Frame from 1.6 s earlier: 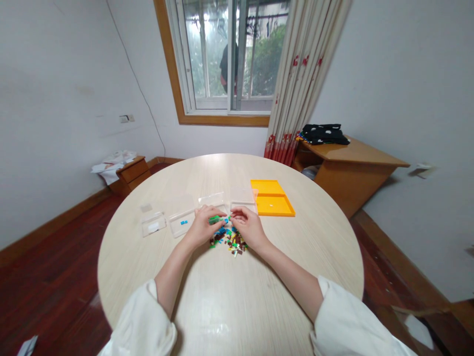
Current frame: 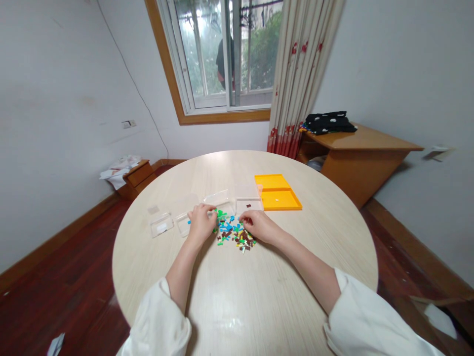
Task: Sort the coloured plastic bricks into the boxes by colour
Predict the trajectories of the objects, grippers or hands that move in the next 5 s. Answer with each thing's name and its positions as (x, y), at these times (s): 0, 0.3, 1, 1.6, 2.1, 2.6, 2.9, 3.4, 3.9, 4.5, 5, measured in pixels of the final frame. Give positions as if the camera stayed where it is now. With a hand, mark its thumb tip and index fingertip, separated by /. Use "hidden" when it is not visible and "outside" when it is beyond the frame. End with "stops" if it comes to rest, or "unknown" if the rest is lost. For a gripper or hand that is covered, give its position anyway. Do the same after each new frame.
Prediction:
small blue brick: hidden hidden hidden hidden hidden hidden hidden (227, 223) (226, 224) (190, 222) hidden
left hand: (214, 212)/(216, 211) (214, 212)/(217, 210) (216, 211)/(219, 211) (232, 220)/(234, 222) (214, 209)/(217, 209) (213, 207)/(215, 208) (208, 211)/(209, 221) (226, 228)/(228, 224) (223, 225)/(224, 224) (192, 223)/(194, 221) (218, 226)/(220, 221)
right hand: (246, 223)/(238, 223) (245, 221)/(239, 223) (243, 220)/(242, 223) (237, 220)/(233, 220) (232, 230)/(227, 229) (230, 232)/(227, 230) (230, 229)/(229, 229) (232, 221)/(228, 225) (228, 222)/(226, 228) (230, 231)/(228, 233) (231, 223)/(228, 224)

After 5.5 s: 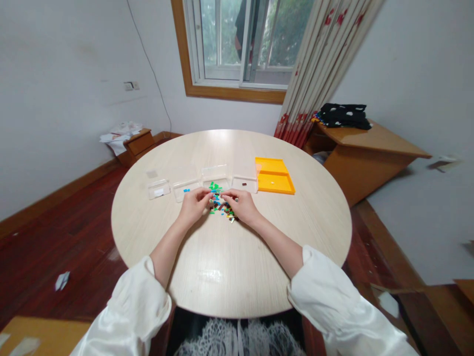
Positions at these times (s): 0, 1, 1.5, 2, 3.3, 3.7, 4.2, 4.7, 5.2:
small blue brick: hidden hidden (207, 198) (205, 192) (191, 195) hidden hidden hidden hidden
left hand: (212, 194)/(213, 194) (190, 188)/(189, 194) (204, 197)/(206, 196) (201, 193)/(204, 193) (188, 187)/(187, 196) (193, 188)/(191, 197) (195, 188)/(194, 197) (208, 194)/(207, 199) (218, 201)/(220, 198)

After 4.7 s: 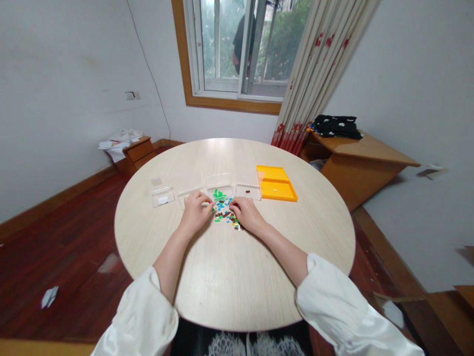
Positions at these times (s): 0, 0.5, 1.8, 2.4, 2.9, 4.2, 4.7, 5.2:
small blue brick: (230, 202) (223, 206) (193, 198) hidden hidden hidden hidden hidden
left hand: (213, 202)/(212, 206) (223, 209)/(224, 206) (190, 198)/(191, 198) (197, 197)/(199, 196) (225, 210)/(226, 208) (193, 197)/(195, 195) (202, 196)/(203, 198) (223, 208)/(224, 208)
right hand: (231, 207)/(228, 209) (229, 206)/(226, 206) (226, 210)/(225, 214) (226, 206)/(228, 211) (224, 206)/(225, 212) (231, 221)/(226, 223) (226, 216)/(226, 218) (228, 207)/(224, 208)

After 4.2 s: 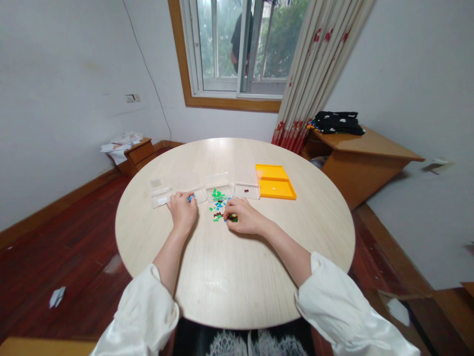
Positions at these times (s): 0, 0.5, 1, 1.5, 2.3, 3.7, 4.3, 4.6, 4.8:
small blue brick: hidden hidden (223, 205) (222, 205) (188, 199) hidden hidden hidden hidden
small blue brick: hidden hidden hidden hidden hidden (224, 204) (222, 205) (197, 200) (188, 199)
left hand: (192, 197)/(194, 195) (200, 196)/(202, 198) (221, 208)/(223, 208) (219, 206)/(221, 208) (192, 198)/(195, 196) (221, 209)/(224, 209) (221, 208)/(221, 210) (203, 197)/(205, 199) (193, 196)/(196, 198)
right hand: (230, 221)/(225, 222) (225, 215)/(225, 218) (226, 207)/(223, 208) (225, 208)/(221, 208) (227, 210)/(221, 211) (227, 208)/(225, 210) (226, 208)/(224, 209) (232, 205)/(226, 205) (227, 208)/(222, 208)

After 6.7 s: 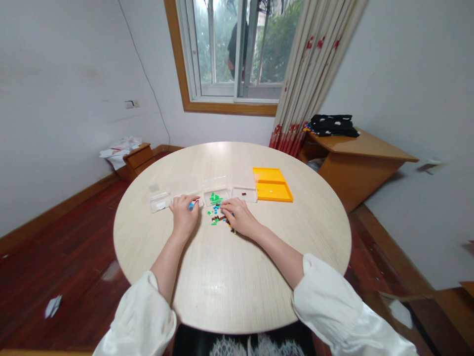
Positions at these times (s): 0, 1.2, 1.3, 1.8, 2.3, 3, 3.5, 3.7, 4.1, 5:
left hand: (197, 202)/(200, 200) (204, 204)/(207, 204) (204, 203)/(206, 203) (204, 202)/(207, 202) (189, 200)/(191, 200) (189, 202)/(191, 199) (191, 201)/(193, 199) (201, 200)/(203, 201) (208, 201)/(209, 204) (214, 205)/(214, 210)

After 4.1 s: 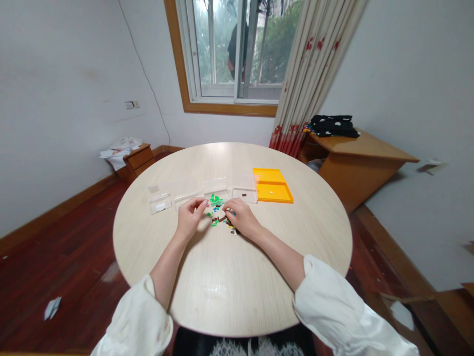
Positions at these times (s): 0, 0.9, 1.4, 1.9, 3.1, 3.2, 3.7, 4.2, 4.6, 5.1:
small blue brick: hidden hidden hidden (227, 205) (222, 209) (221, 210) (218, 211) (187, 204) hidden hidden
left hand: (207, 202)/(209, 205) (214, 207)/(214, 211) (189, 199)/(189, 198) (188, 201)/(189, 200) (212, 210)/(219, 207) (216, 213)/(222, 209) (215, 211)/(218, 209) (190, 202)/(192, 200) stops

